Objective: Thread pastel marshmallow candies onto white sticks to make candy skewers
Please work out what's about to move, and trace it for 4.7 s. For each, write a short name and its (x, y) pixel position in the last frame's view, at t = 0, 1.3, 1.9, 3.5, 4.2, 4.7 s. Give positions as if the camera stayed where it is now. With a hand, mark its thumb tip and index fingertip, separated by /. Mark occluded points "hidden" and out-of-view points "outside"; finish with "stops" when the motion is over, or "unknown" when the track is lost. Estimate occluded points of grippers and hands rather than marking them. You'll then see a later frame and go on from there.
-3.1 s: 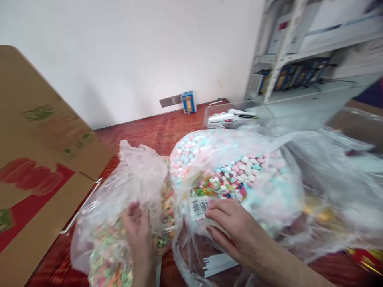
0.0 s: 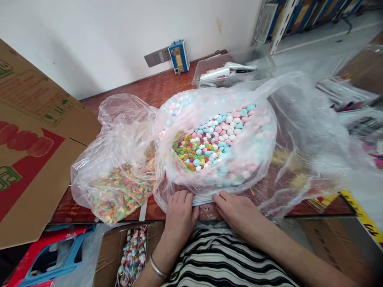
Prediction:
large clear plastic bag of marshmallows: (221, 143) (219, 148) (215, 148) (214, 129) (214, 126) (224, 132)
bundle of white sticks: (203, 200) (220, 199) (220, 199) (220, 199) (220, 199) (208, 199)
left hand: (195, 204)/(194, 197) (195, 182)/(197, 178) (230, 178)/(234, 168) (161, 121)/(164, 123) (196, 183)/(202, 178) (200, 199)/(202, 195)
right hand: (222, 206)/(218, 206) (236, 169)/(231, 161) (254, 187)/(255, 187) unknown

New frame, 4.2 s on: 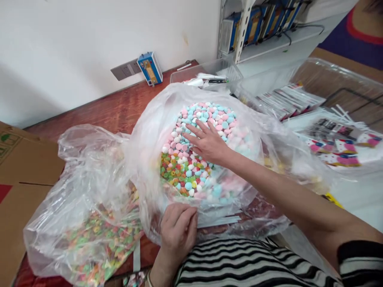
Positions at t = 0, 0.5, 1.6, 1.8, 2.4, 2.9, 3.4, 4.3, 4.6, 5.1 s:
large clear plastic bag of marshmallows: (200, 155) (212, 163) (212, 163) (212, 163) (212, 163) (212, 163) (211, 164) (210, 157) stops
bundle of white sticks: (218, 221) (206, 223) (208, 229) (204, 226) (205, 227) (233, 211) (210, 193) (214, 195) stops
left hand: (192, 217)/(197, 212) (199, 228)/(200, 222) (195, 234)/(204, 225) (195, 235)/(202, 227) (193, 233)/(195, 217) (203, 227)/(202, 204) (213, 235)/(222, 225) (202, 184)/(203, 177) (208, 183)/(206, 176) (211, 182)/(210, 175)
right hand: (193, 150)/(186, 140) (219, 223)/(216, 222) (217, 229)/(212, 229) (217, 228)/(214, 228) (220, 230)/(215, 229) (243, 221)/(234, 224) (222, 193)/(216, 191) (222, 196)/(218, 201) (225, 195)/(222, 200) (227, 199)/(222, 203)

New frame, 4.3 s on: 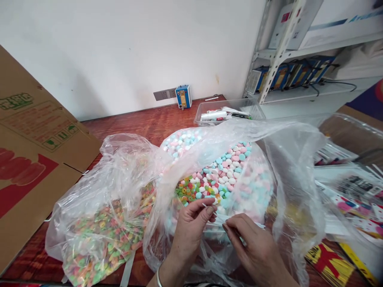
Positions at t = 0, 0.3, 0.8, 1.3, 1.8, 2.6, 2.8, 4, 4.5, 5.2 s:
single white skewer stick: (218, 218) (220, 217) (224, 218) (252, 211) (248, 207) (239, 202) (242, 199) (243, 200) (226, 199) (229, 201)
pink and white marshmallow: hidden hidden hidden hidden hidden hidden (215, 173) (228, 192) (219, 184) (222, 186)
left hand: (212, 207)/(213, 200) (218, 207)/(217, 200) (221, 208)/(221, 201) (202, 182)/(206, 177) (216, 176)/(217, 175) (210, 178)/(215, 178) (215, 176)/(217, 173) (232, 195)/(227, 185) (221, 184)/(215, 180) (223, 189)/(218, 181)
right hand: (230, 226)/(225, 230) (233, 226)/(229, 230) (235, 231)/(229, 234) (252, 211)/(249, 213) (252, 211)/(246, 212) (247, 210)/(242, 215) (246, 204)/(238, 203) (235, 198)/(229, 194) (236, 218)/(225, 198) (235, 215)/(224, 196)

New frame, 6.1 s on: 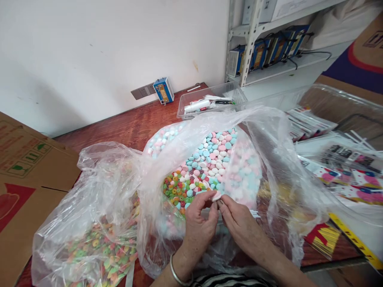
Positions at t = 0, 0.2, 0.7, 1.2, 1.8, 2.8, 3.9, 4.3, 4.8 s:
single white skewer stick: (220, 203) (216, 201) (207, 203) (206, 204) (207, 204) (208, 201) (207, 199) (213, 202) (231, 190)
pink and white marshmallow: (217, 196) (211, 194) (202, 196) (201, 196) (203, 197) (204, 195) (202, 193) (206, 194) (228, 183)
yellow-orange gummy ring: hidden hidden hidden hidden hidden hidden (198, 187) (203, 189) (224, 178)
left hand: (213, 202)/(213, 190) (186, 189)/(187, 181) (181, 183)/(182, 182) (186, 185)/(184, 184) (187, 185)/(190, 184) (181, 181)/(185, 174) (194, 184)/(194, 184) (199, 182)/(206, 184) (200, 169)/(205, 169)
right hand: (220, 202)/(217, 213) (217, 200)/(220, 215) (207, 203)/(211, 217) (206, 204)/(211, 218) (208, 205)/(213, 219) (208, 204)/(212, 217) (206, 200)/(206, 211) (215, 206)/(215, 218) (228, 192)/(229, 203)

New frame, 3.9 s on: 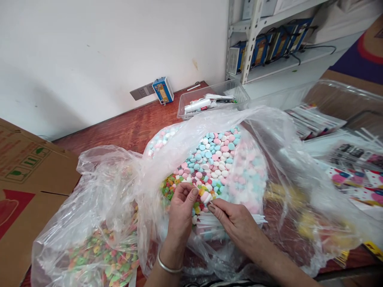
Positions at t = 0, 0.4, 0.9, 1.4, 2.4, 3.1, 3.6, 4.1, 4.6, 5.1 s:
single white skewer stick: (211, 204) (217, 207) (236, 194) (241, 193) (245, 191) (229, 207) (230, 206) (230, 206) (230, 204) (218, 205)
pink and white marshmallow: (206, 198) (210, 198) (232, 187) (237, 187) (240, 179) (229, 206) (228, 203) (227, 201) (226, 199) (214, 199)
yellow-orange gummy ring: (201, 191) (206, 194) (228, 182) (232, 180) (237, 172) (223, 199) (223, 196) (223, 194) (216, 194) (210, 193)
blue and white marshmallow: hidden hidden hidden hidden (224, 186) (208, 179) (210, 180) (214, 182) (221, 192) (207, 189)
left hand: (197, 189)/(197, 189) (202, 187)/(210, 188) (202, 172)/(207, 172) (199, 169)/(200, 168) (230, 190)/(224, 181) (213, 183)/(208, 173) (216, 184)/(212, 174) (218, 187)/(218, 177) (217, 199)/(224, 185) (171, 179)/(176, 176)
right hand: (210, 205)/(210, 217) (219, 212)/(220, 224) (233, 196)/(234, 208) (239, 194)/(241, 207) (234, 189)/(229, 184) (235, 215)/(234, 231) (232, 211)/(225, 221) (230, 208)/(220, 215) (228, 204)/(230, 217) (219, 205)/(229, 223)

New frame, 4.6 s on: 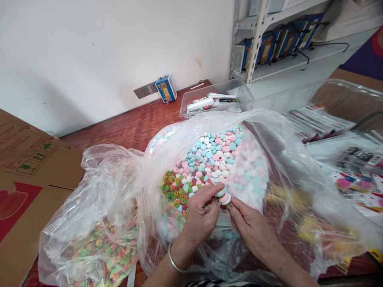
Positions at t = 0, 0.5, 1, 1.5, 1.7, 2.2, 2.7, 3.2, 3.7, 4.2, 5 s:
single white skewer stick: (229, 204) (216, 205) (208, 203) (210, 203) (211, 203) (210, 203) (208, 205) (207, 205) (209, 207) (218, 197) (245, 186)
pink and white marshmallow: (225, 199) (213, 198) (205, 198) (206, 198) (207, 198) (207, 198) (205, 200) (205, 200) (201, 201) (214, 191) (242, 179)
yellow-orange gummy ring: (215, 193) (210, 193) (200, 194) (201, 193) (204, 193) (203, 193) (200, 195) (200, 195) (205, 191) (211, 186) (238, 174)
blue and white marshmallow: (220, 192) (206, 188) (195, 190) (197, 190) (199, 189) (198, 189) (194, 192) (195, 191) (195, 190) (207, 182) (235, 169)
yellow-green gummy ring: hidden hidden hidden hidden hidden hidden (188, 185) (190, 184) (197, 180) (203, 176) (232, 163)
left hand: (216, 198)/(223, 185) (171, 177)/(176, 175) (188, 182)/(188, 178) (192, 185)/(192, 184) (190, 187)/(193, 184) (172, 180)/(175, 178) (185, 182)/(184, 180) (191, 182)/(191, 180) (191, 176)/(194, 180) (194, 167)/(202, 166) (215, 159)/(218, 156)
right hand: (226, 204)/(228, 217) (218, 205)/(227, 223) (207, 203)/(214, 219) (209, 204)/(213, 219) (211, 204)/(216, 220) (211, 204)/(220, 220) (208, 207)/(217, 222) (207, 208)/(214, 223) (214, 214)/(212, 221) (221, 201)/(220, 212) (248, 190)/(247, 201)

